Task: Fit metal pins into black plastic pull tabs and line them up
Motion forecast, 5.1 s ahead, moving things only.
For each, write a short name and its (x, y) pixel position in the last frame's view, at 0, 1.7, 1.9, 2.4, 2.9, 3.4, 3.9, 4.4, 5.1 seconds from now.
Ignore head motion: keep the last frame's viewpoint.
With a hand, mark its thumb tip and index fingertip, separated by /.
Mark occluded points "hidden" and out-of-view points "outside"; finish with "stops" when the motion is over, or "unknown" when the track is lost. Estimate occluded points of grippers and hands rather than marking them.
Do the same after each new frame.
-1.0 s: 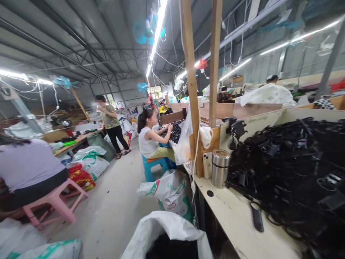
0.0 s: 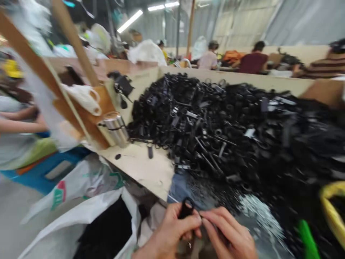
black plastic pull tab: (185, 210) (197, 214) (199, 215) (203, 216) (203, 213) (202, 213) (200, 213) stops
left hand: (202, 217)/(199, 221) (216, 208)/(207, 216) (216, 213)/(210, 218) (218, 232)/(214, 219) (202, 219)/(200, 205) (204, 220)/(205, 216) (205, 219)/(207, 223) (208, 214)/(207, 214) (209, 213)/(208, 215)
right hand: (209, 225)/(202, 222) (214, 216)/(209, 209) (217, 216)/(211, 210) (214, 221)/(209, 216) (215, 219)/(208, 221) (212, 221)/(205, 222) (211, 223)/(202, 217) (226, 231)/(216, 222) (217, 236)/(204, 216)

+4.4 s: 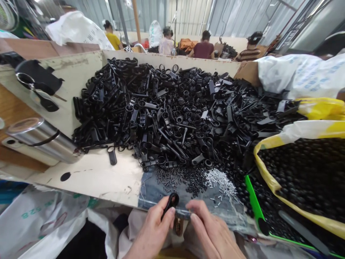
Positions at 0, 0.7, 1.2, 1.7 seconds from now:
right hand: (193, 215)/(185, 210) (188, 221)/(174, 208) (188, 218)/(174, 212) (185, 215)/(179, 223)

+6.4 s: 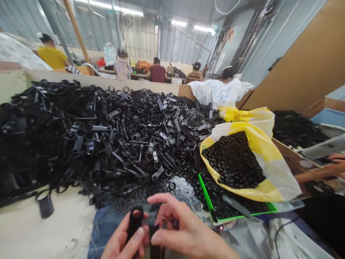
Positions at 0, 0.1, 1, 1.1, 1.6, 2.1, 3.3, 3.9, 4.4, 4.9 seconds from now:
black plastic pull tab: hidden (138, 230) (133, 229) (135, 227) (135, 227) (137, 225) (137, 235) (61, 238) (52, 232) (43, 226)
black plastic pull tab: (45, 204) (45, 204) (45, 204) (45, 204) (45, 204) (45, 204) (45, 204) (45, 204) (73, 203) (135, 238)
right hand: (154, 239)/(149, 203) (147, 237)/(146, 204) (149, 250)/(137, 241) (147, 248)/(136, 237) (147, 249)/(136, 240) (149, 250)/(138, 242) (132, 235)/(145, 245) (42, 225)/(40, 222) (48, 232)/(65, 227) (172, 191)/(170, 195)

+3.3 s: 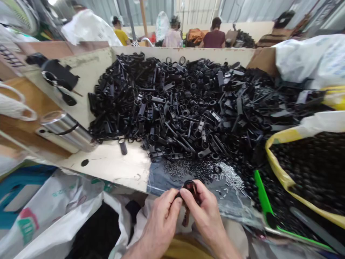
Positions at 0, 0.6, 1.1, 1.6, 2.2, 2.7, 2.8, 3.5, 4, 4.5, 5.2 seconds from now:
black plastic pull tab: (184, 191) (132, 169) (128, 164) (125, 157) stops
black plastic pull tab: (123, 147) (123, 147) (141, 150) (180, 192) (185, 197) (185, 202) (187, 203) (191, 198) (196, 206) (197, 205) (193, 207)
small dark-handled pin tool: hidden hidden hidden hidden hidden (214, 199) (215, 201) (220, 209) (224, 215) (223, 222) (216, 214)
round black plastic cap: hidden hidden hidden hidden (216, 178) (192, 188) (195, 189) (195, 192) (199, 201) (200, 201) (198, 204)
left hand: (183, 199)/(187, 201) (126, 169)/(129, 169) unknown
right hand: (182, 189)/(190, 201) (126, 156)/(125, 154) (132, 161)/(139, 163) (223, 171)/(220, 174) (219, 175)/(211, 170) (197, 194)/(195, 188) (197, 195)/(196, 190) (205, 201)/(197, 203) (209, 205)/(205, 205) (210, 208)/(206, 205) (203, 202)/(202, 201)

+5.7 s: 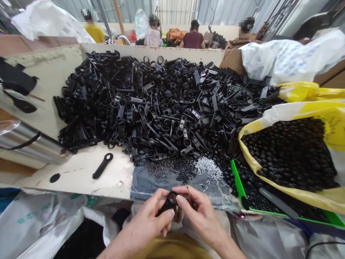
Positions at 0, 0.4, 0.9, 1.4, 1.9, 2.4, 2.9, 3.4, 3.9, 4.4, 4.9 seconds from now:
black plastic pull tab: (167, 204) (168, 204) (169, 205) (169, 210) (148, 187) (162, 184) (158, 189) (157, 191) (164, 191) (167, 199) (168, 195)
small dark-handled pin tool: (193, 204) (193, 202) (193, 204) (198, 219) (196, 207) (194, 196) (192, 186) (188, 193) (196, 204) (193, 203) (187, 202)
round black plastic cap: (171, 198) (172, 198) (173, 198) (173, 206) (151, 181) (166, 180) (160, 182) (159, 185) (166, 186) (169, 187) (171, 187)
left hand: (178, 210)/(175, 203) (180, 207)/(173, 207) (179, 209)/(175, 201) (173, 210)/(168, 198) (156, 186)/(154, 192) (160, 184)/(164, 187) (171, 186)/(168, 190) (173, 189)/(169, 194) (177, 192)/(173, 197) (175, 206)/(176, 197) (173, 206)/(168, 188)
right hand: (178, 196)/(173, 192) (179, 195)/(173, 192) (176, 203)/(173, 195) (182, 216)/(177, 200) (190, 186)/(186, 191) (183, 183)/(182, 189) (176, 183)/(175, 185) (175, 191)/(174, 194) (180, 198)/(177, 196) (178, 199)/(175, 198) (173, 196)/(171, 200)

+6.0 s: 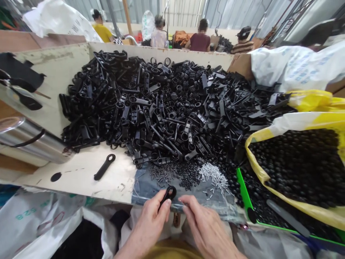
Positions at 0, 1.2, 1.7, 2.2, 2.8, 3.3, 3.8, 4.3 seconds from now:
black plastic pull tab: (168, 196) (167, 195) (165, 193) (165, 192) (174, 185) (177, 202) (164, 196) (162, 197)
small dark-handled pin tool: hidden hidden hidden hidden hidden (199, 208) (202, 207) (192, 202)
round black plastic cap: (171, 191) (170, 190) (167, 187) (167, 187) (176, 181) (181, 199) (167, 188) (164, 189)
left hand: (172, 198)/(174, 200) (171, 197)/(171, 195) (170, 193)/(170, 197) (170, 193)/(170, 197) (163, 192)/(172, 179) (173, 202)/(178, 203) (177, 196)/(173, 202) (177, 196)/(172, 203)
right hand: (187, 209)/(177, 205) (184, 211)/(172, 197) (185, 207)/(173, 193) (180, 204)/(171, 201) (200, 204)/(191, 198) (193, 203)/(189, 207) (190, 200)/(183, 206) (182, 198)/(177, 204)

